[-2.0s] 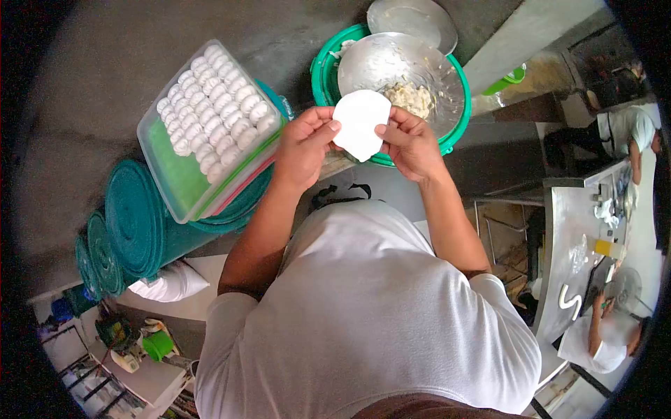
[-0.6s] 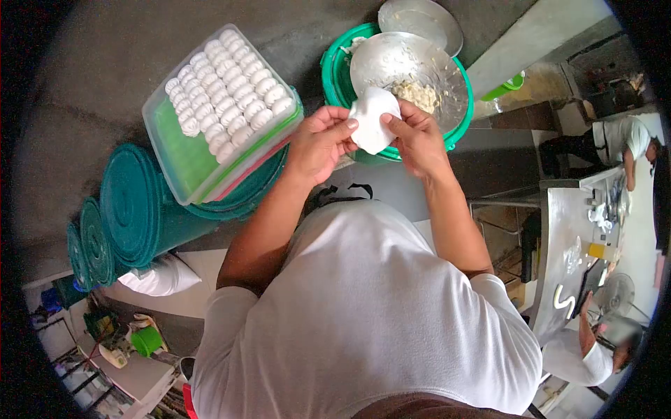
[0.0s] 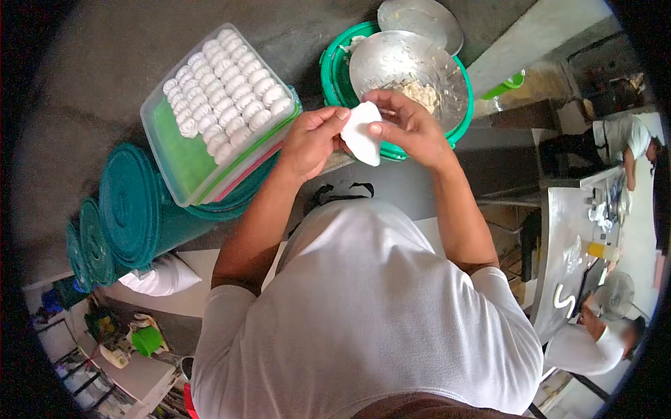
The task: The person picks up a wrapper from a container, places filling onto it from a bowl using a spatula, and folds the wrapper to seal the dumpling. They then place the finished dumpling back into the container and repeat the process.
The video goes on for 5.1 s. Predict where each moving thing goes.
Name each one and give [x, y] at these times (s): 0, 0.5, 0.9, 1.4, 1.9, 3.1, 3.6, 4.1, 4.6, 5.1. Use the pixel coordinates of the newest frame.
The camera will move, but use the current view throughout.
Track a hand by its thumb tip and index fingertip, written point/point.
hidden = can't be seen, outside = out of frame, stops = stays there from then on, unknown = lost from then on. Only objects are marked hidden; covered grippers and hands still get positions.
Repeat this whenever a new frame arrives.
white dumpling wrapper: [363, 132] [375, 130] [370, 133] [372, 132] [361, 123] [378, 119] [389, 101] [361, 98] [336, 112] [421, 138]
white dumpling wrapper: [361, 132] [373, 130] [368, 134] [370, 133] [359, 128] [351, 121] [345, 110] [220, 78] [220, 93] [220, 93]
flat metal spatula: hidden [374, 88] [374, 88] [374, 88] [374, 88] [374, 88] hidden hidden hidden [415, 85]
left hand: [346, 109]/[358, 112] [342, 115]/[351, 108] [348, 115]/[354, 112] [359, 125]/[364, 122] [353, 124]/[358, 115] [348, 106]/[351, 106] [331, 93]/[333, 89] [210, 64]/[211, 56] [333, 108]/[334, 94] [383, 109]/[387, 85]
right hand: [372, 121]/[369, 101] [387, 106]/[380, 99] [380, 118]/[375, 105] [378, 122]/[373, 107] [358, 125]/[371, 125] [383, 112]/[380, 107] [399, 100]/[392, 82] [370, 87]/[365, 72] [360, 97]/[354, 90] [437, 125]/[421, 122]

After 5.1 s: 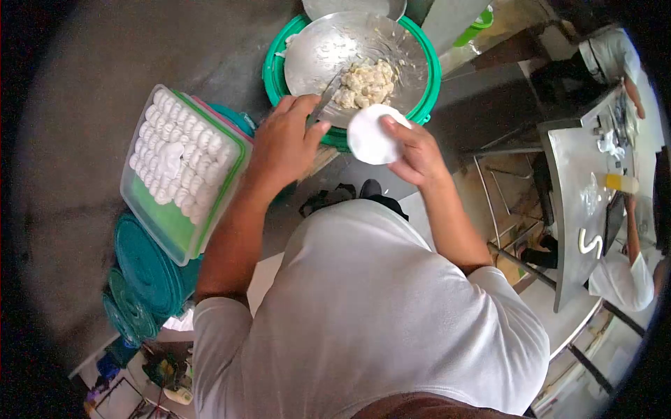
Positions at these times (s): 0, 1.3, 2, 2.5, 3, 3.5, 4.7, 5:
white dumpling wrapper: [375, 134] [419, 131] [416, 125] [415, 123] [421, 114] [403, 94] [398, 85] [401, 89]
flat metal spatula: [325, 100] [373, 116] [399, 122] [393, 123] [391, 115] [388, 122] [385, 106] [383, 106]
left hand: [320, 122]/[316, 93] [342, 132]/[350, 126] [357, 147]/[368, 133] [355, 139]/[367, 129] [354, 139]/[369, 125] [347, 146]/[358, 129] [350, 140]/[362, 120] [343, 132]/[356, 115]
right hand: [388, 115]/[372, 114] [435, 110]/[418, 112] [431, 104]/[416, 104] [431, 106]/[414, 106] [444, 98]/[422, 98] [428, 75]/[400, 74] [424, 66]/[396, 64] [429, 66]/[399, 65]

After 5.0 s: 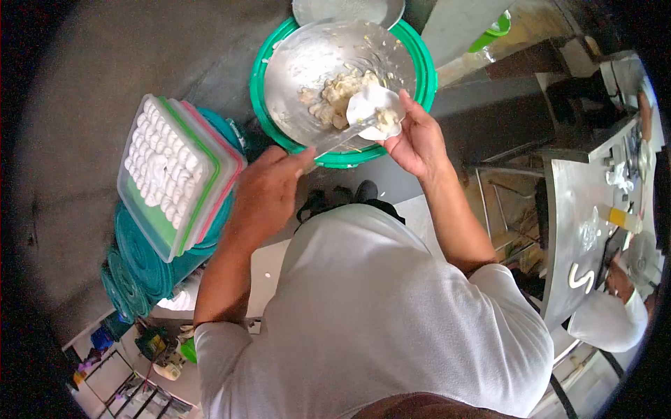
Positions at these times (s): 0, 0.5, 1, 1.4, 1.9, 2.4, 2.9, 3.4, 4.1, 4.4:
white dumpling wrapper: [375, 113] [374, 126] [375, 136] [318, 147] [199, 246] [164, 264] [168, 288] [181, 288] stops
flat metal spatula: [344, 137] [346, 143] [318, 132] [298, 146] [269, 168] stops
left hand: [298, 165]/[313, 147] [299, 163]/[316, 147] [300, 149]/[300, 136] [286, 151]/[297, 136] [227, 269]/[205, 228] [170, 279]/[163, 253] [189, 297]/[164, 276] [204, 294]/[175, 272] [198, 291]/[171, 271] [204, 292]/[173, 269]
right hand: [409, 89]/[377, 85] [398, 97]/[370, 101] [390, 114]/[374, 111] [331, 178]/[324, 138] [219, 261]/[209, 211] [187, 270]/[173, 253] [179, 287]/[166, 279] [190, 288]/[177, 281] stops

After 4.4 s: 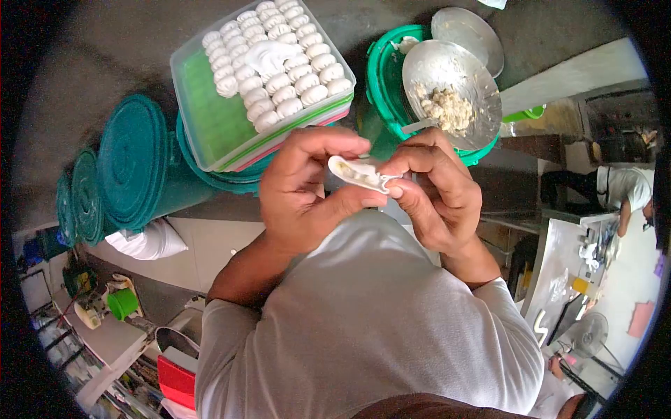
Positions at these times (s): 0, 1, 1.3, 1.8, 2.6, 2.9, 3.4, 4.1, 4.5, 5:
white dumpling wrapper: [360, 175] [421, 173] [414, 167] [322, 172] [240, 116] [199, 117] [185, 126] [236, 99] stops
white dumpling wrapper: [270, 57] [270, 57] [270, 57] [270, 57] [270, 57] [270, 57] [270, 57] [270, 57] [268, 54] [253, 46]
left hand: [379, 199]/[366, 147] [445, 184]/[437, 157] [435, 165]/[426, 144] [294, 161]/[285, 150] [210, 123]/[219, 94] [184, 121]/[181, 100] [172, 129]/[163, 112] [231, 104]/[223, 83] [226, 87]/[210, 68] [233, 54]/[225, 40]
right hand: [390, 186]/[388, 167] [458, 178]/[463, 159] [450, 169]/[452, 152] [316, 163]/[307, 147] [225, 108]/[240, 112] [224, 94]/[242, 63] [225, 89]/[206, 47] [257, 34]/[257, 8] [270, 38]/[269, 30] [253, 38]/[257, 32]

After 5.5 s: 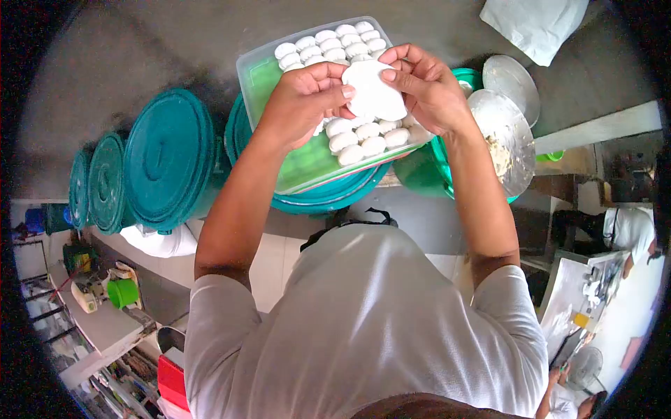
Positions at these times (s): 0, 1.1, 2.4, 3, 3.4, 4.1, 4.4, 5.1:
white dumpling wrapper: [372, 91] [421, 112] [472, 166] [489, 197] [504, 227] [510, 212] [514, 207] [514, 207]
flat metal spatula: hidden hidden hidden [494, 171] [485, 167] [507, 184] [518, 205] [511, 180]
left hand: [352, 86]/[356, 75] [413, 94]/[406, 87] [478, 146]/[477, 139] [492, 181]/[488, 171] [478, 180]/[478, 170] [493, 179]/[493, 176] [502, 198]/[500, 194] [499, 178]/[497, 175]
right hand: [386, 72]/[383, 57] [416, 123]/[415, 96] [491, 152]/[488, 149] [509, 196]/[496, 179] [523, 223]/[512, 216] [528, 206]/[518, 200] [529, 201]/[520, 194] [530, 201]/[521, 195]

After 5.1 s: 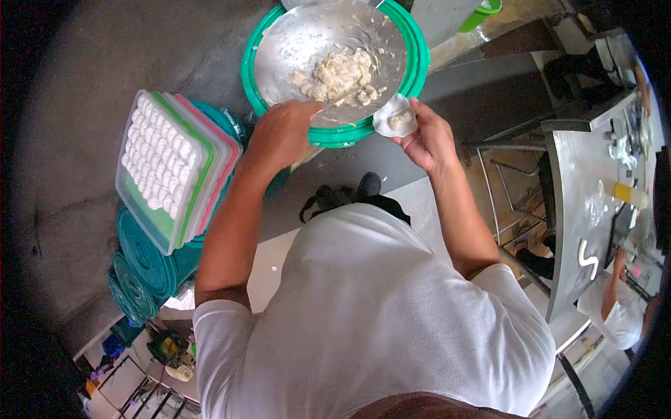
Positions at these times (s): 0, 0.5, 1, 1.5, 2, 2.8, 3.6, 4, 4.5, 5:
white dumpling wrapper: [395, 117] [399, 112] [401, 115] [399, 124] [402, 121] [358, 121] [195, 250] [184, 261] [199, 290] [234, 295]
flat metal spatula: [335, 102] [365, 120] [358, 128] [381, 133] [361, 139] [267, 145] stops
left hand: [312, 115]/[321, 108] [333, 146]/[343, 133] [324, 147]/[335, 133] [336, 153]/[350, 137] [327, 156]/[343, 141] [346, 116]/[356, 110] [217, 274]/[199, 232] [194, 282]/[176, 258] [224, 300]/[194, 276] [267, 302]/[240, 282]
right hand: [413, 95]/[396, 97] [417, 92]/[398, 90] [426, 97]/[404, 95] [428, 97]/[401, 97] [432, 98]/[403, 94] [378, 110]/[367, 97] [223, 271]/[209, 223] [214, 268]/[200, 239] [222, 296]/[210, 289] [259, 304]/[252, 299]

